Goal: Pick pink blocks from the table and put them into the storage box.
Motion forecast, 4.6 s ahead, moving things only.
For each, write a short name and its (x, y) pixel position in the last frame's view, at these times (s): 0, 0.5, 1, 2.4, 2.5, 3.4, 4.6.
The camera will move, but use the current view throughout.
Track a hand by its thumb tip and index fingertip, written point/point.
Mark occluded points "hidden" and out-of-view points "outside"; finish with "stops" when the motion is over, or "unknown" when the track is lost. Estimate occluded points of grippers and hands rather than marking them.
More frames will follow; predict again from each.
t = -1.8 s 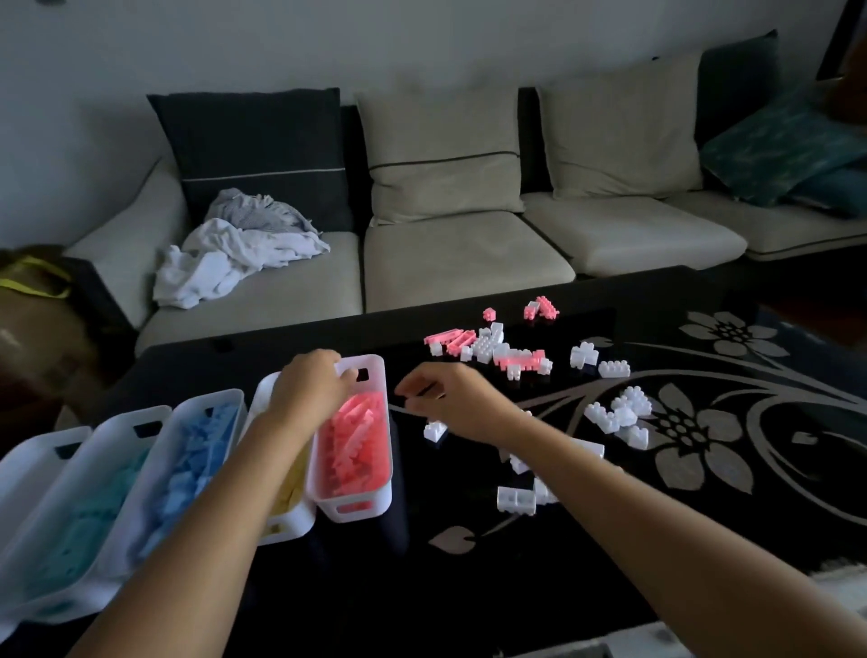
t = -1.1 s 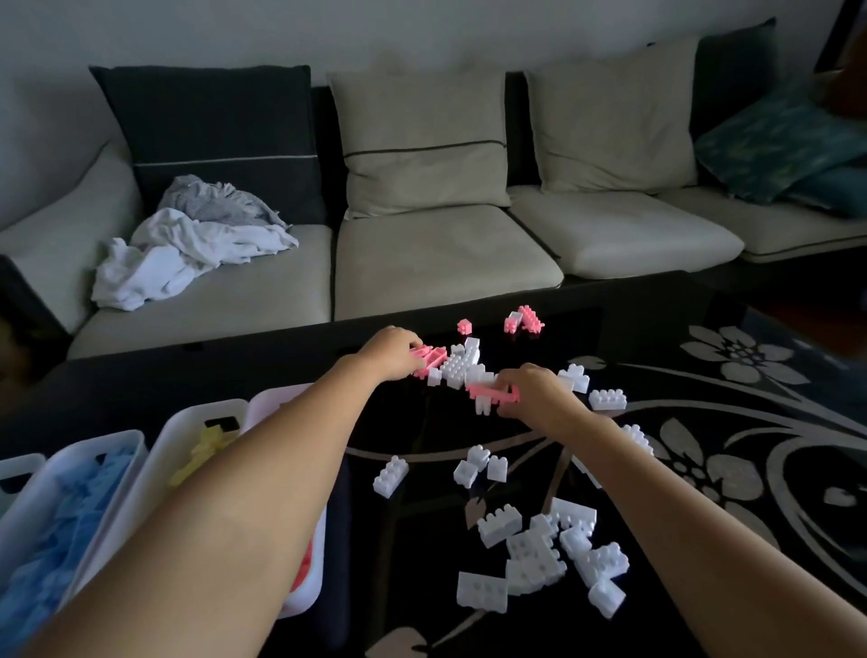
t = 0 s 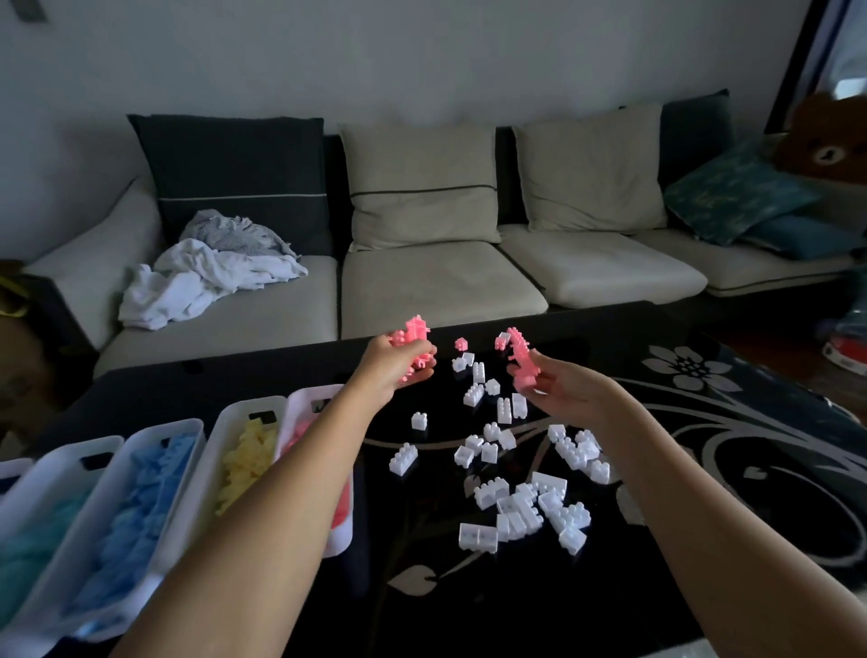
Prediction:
bunch of pink blocks: (413, 339) (289, 414) (301, 426) hidden hidden hidden hidden
long pink blocks: (523, 366) (370, 406) hidden hidden hidden hidden hidden
small cluster of pink blocks: (511, 338) (511, 338) (511, 338) (508, 339) (505, 342) (541, 358) hidden
left hand: (433, 349)/(429, 343) (314, 406)/(309, 410) (312, 385)/(314, 382) (469, 349)/(472, 353) (467, 349)/(470, 356) (400, 358)/(400, 364) (245, 449)/(242, 471)
right hand: (526, 355)/(516, 362) (382, 378)/(379, 406) (331, 459)/(310, 454) (505, 372)/(492, 335) (505, 372)/(493, 339) (533, 364)/(538, 359) (303, 442)/(293, 438)

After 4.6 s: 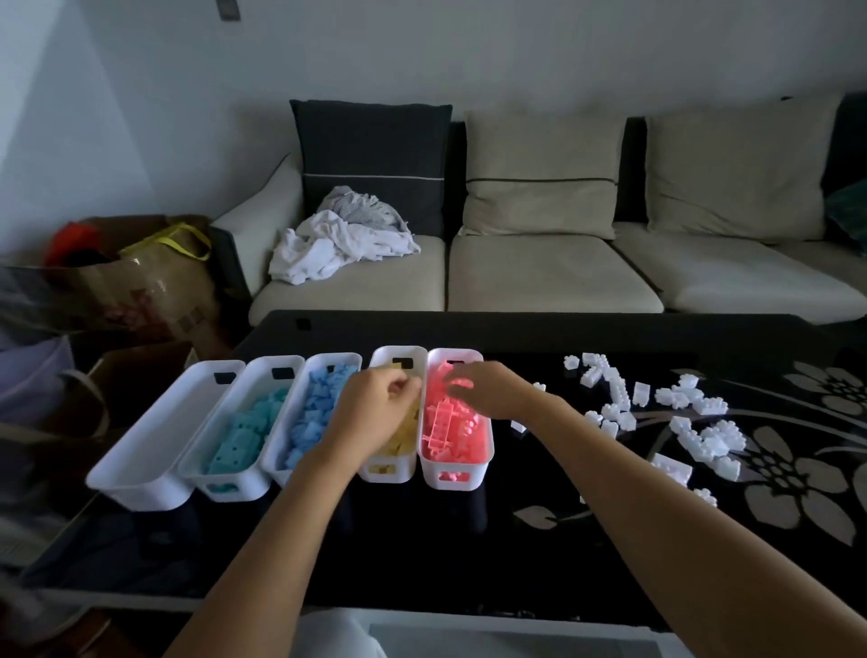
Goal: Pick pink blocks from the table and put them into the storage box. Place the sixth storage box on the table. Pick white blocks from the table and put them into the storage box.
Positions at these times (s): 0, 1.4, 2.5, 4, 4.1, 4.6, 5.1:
white storage box for white blocks: (165, 431) (146, 368) (543, 367) (535, 412) stops
handful of white blocks: hidden hidden hidden (632, 482) (633, 483) (623, 425) (531, 436)
handful of white blocks: hidden hidden hidden (730, 482) (731, 484) (777, 477) (609, 398)
left hand: (416, 376)/(410, 394) (159, 427)/(154, 420) (560, 411)/(540, 425) (692, 513)/(645, 469) (690, 513)/(640, 472) (679, 438)/(637, 420) (566, 438)/(546, 421)
right hand: (452, 383)/(440, 379) (469, 401)/(474, 388) (558, 469)/(547, 451) (703, 477)/(729, 469) (711, 478)/(733, 474) (762, 439)/(761, 452) (603, 368)/(590, 388)

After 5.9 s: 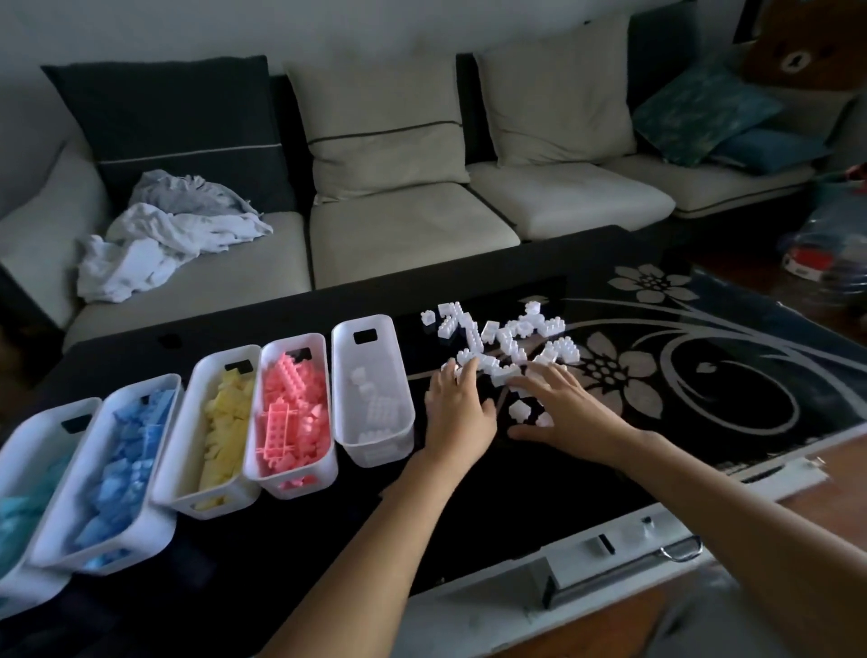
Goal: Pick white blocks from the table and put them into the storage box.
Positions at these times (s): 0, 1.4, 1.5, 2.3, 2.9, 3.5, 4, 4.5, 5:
handful of white blocks: (467, 361) (485, 387) (485, 389) hidden hidden hidden hidden hidden hidden
handful of white blocks: (528, 411) (569, 388) (579, 376) hidden hidden hidden hidden hidden hidden
handful of white blocks: hidden hidden hidden hidden (502, 364) (514, 374) (399, 310) hidden hidden
handful of white blocks: hidden hidden hidden hidden (549, 349) (549, 370) (566, 382) (449, 358) hidden
left hand: (486, 395)/(471, 353) (478, 405)/(482, 402) (481, 405)/(484, 401) (389, 395)/(376, 376) (496, 364)/(489, 336) (527, 372)/(501, 363) (407, 304)/(381, 311) (357, 387)/(351, 370) (341, 369)/(345, 358)
right hand: (508, 431)/(504, 377) (555, 364)/(551, 369) (571, 352)/(557, 355) (374, 336)/(368, 330) (526, 374)/(540, 318) (533, 379)/(550, 355) (551, 350)/(552, 373) (424, 331)/(432, 371) (383, 294)/(385, 302)

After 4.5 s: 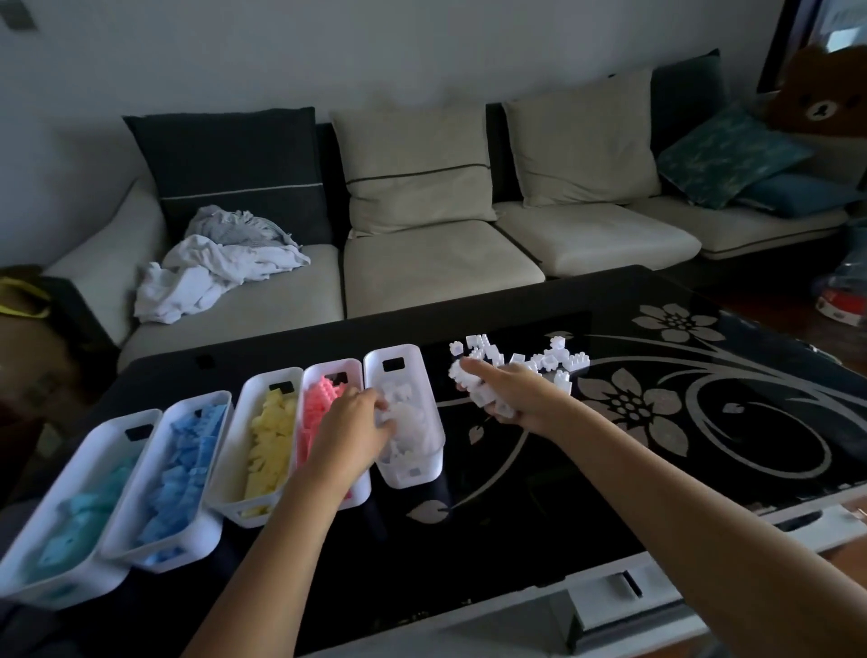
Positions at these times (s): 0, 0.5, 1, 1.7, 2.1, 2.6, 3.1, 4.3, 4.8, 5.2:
handful of white blocks: hidden hidden (516, 361) (534, 368) (527, 380) (524, 385) (408, 380) hidden hidden hidden
handful of white blocks: hidden hidden (560, 360) (558, 368) (568, 378) (600, 385) (496, 350) hidden hidden hidden
handful of white blocks: hidden hidden (475, 345) (475, 345) (475, 345) (475, 345) (475, 345) (475, 345) (490, 359) (504, 372)
left hand: (392, 410)/(387, 394) (379, 393)/(382, 383) (527, 384)/(506, 348) (536, 361)/(527, 358) (554, 386)/(524, 398) (546, 385)/(523, 381) (429, 368)/(415, 384) (497, 358)/(460, 334) (507, 344)/(496, 333) (512, 371)/(502, 363)
right hand: (456, 361)/(462, 398) (419, 325)/(420, 333) (550, 414)/(581, 347) (546, 393)/(543, 346) (555, 383)/(558, 362) (587, 393)/(592, 374) (488, 331)/(479, 337) (546, 340)/(553, 323) (528, 410)/(519, 362) (529, 396)/(525, 379)

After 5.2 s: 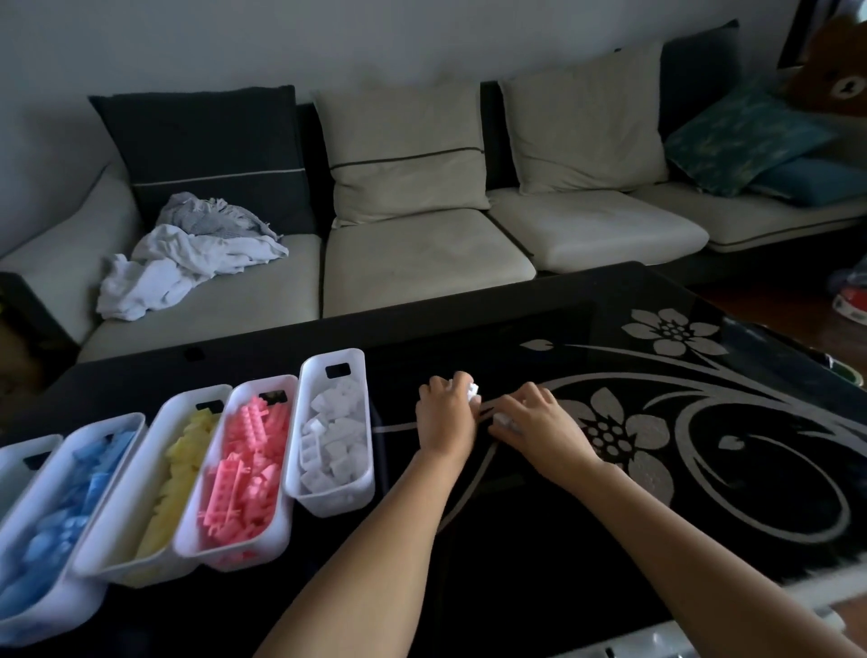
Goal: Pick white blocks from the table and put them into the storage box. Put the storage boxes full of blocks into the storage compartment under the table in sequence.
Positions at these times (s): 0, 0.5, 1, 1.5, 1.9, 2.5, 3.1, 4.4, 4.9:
white storage box for white blocks: (332, 430) (332, 430) (332, 430) (332, 430) (332, 430) (332, 430) (333, 436) (413, 514) (421, 495)
white storage box of pink blocks: (244, 471) (244, 471) (244, 471) (244, 471) (244, 471) (244, 471) (233, 473) (258, 523) (309, 569)
handful of white blocks: (467, 391) (482, 422) (329, 358) (311, 435) (294, 422) hidden hidden hidden hidden
handful of white blocks: (504, 419) (544, 434) (584, 445) (483, 418) (330, 385) hidden hidden hidden hidden
left hand: (474, 391)/(465, 380) (486, 425)/(475, 413) (336, 359)/(323, 365) (307, 436)/(307, 406) (275, 433)/(289, 414) (202, 491)/(201, 487) (204, 536)/(210, 515) (264, 616)/(285, 623) (294, 604)/(306, 640)
right hand: (489, 424)/(488, 402) (527, 444)/(542, 430) (576, 413)/(558, 424) (473, 393)/(454, 397) (328, 331)/(325, 339) (270, 461)/(288, 423) (244, 530)/(265, 499) (400, 553)/(446, 533) (471, 560)/(456, 520)

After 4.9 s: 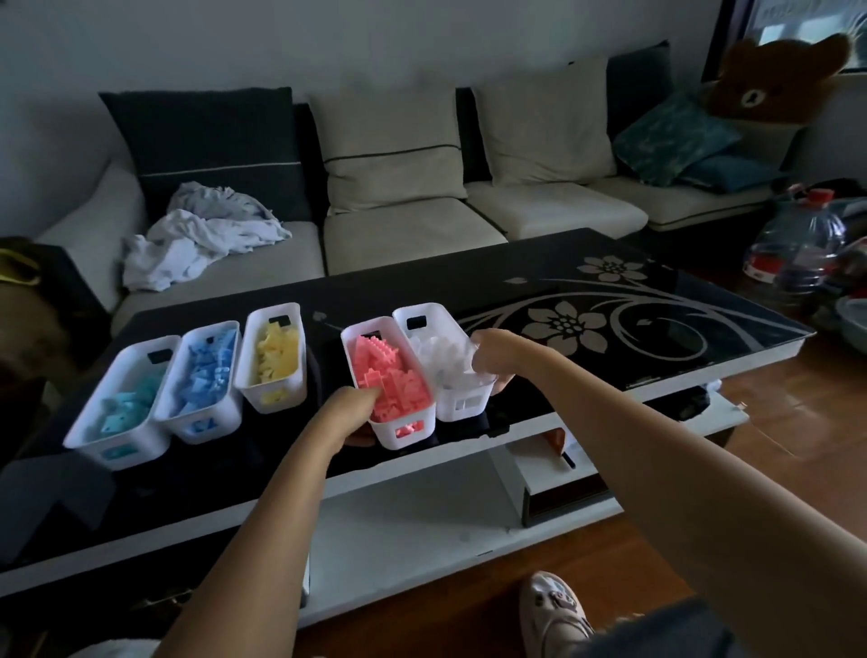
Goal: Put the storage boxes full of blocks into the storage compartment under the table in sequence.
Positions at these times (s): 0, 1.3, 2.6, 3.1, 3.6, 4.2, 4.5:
white storage box for white blocks: (446, 358) (532, 537) (487, 491) (482, 485) (476, 482) (470, 474) (470, 474)
white storage box of pink blocks: (387, 380) (461, 549) (441, 500) (439, 495) (442, 494) (432, 483) (432, 483)
left hand: (386, 386)/(394, 406) (455, 562)/(464, 568) (435, 527)/(430, 516) (432, 503)/(423, 496) (429, 498)/(427, 494) (454, 506)/(460, 507) (379, 438)/(384, 457)
right hand: (486, 367)/(474, 357) (571, 557)/(560, 562) (479, 526)/(474, 523) (483, 514)/(478, 512) (486, 505)/(473, 485) (469, 498)/(473, 510) (385, 408)/(414, 437)

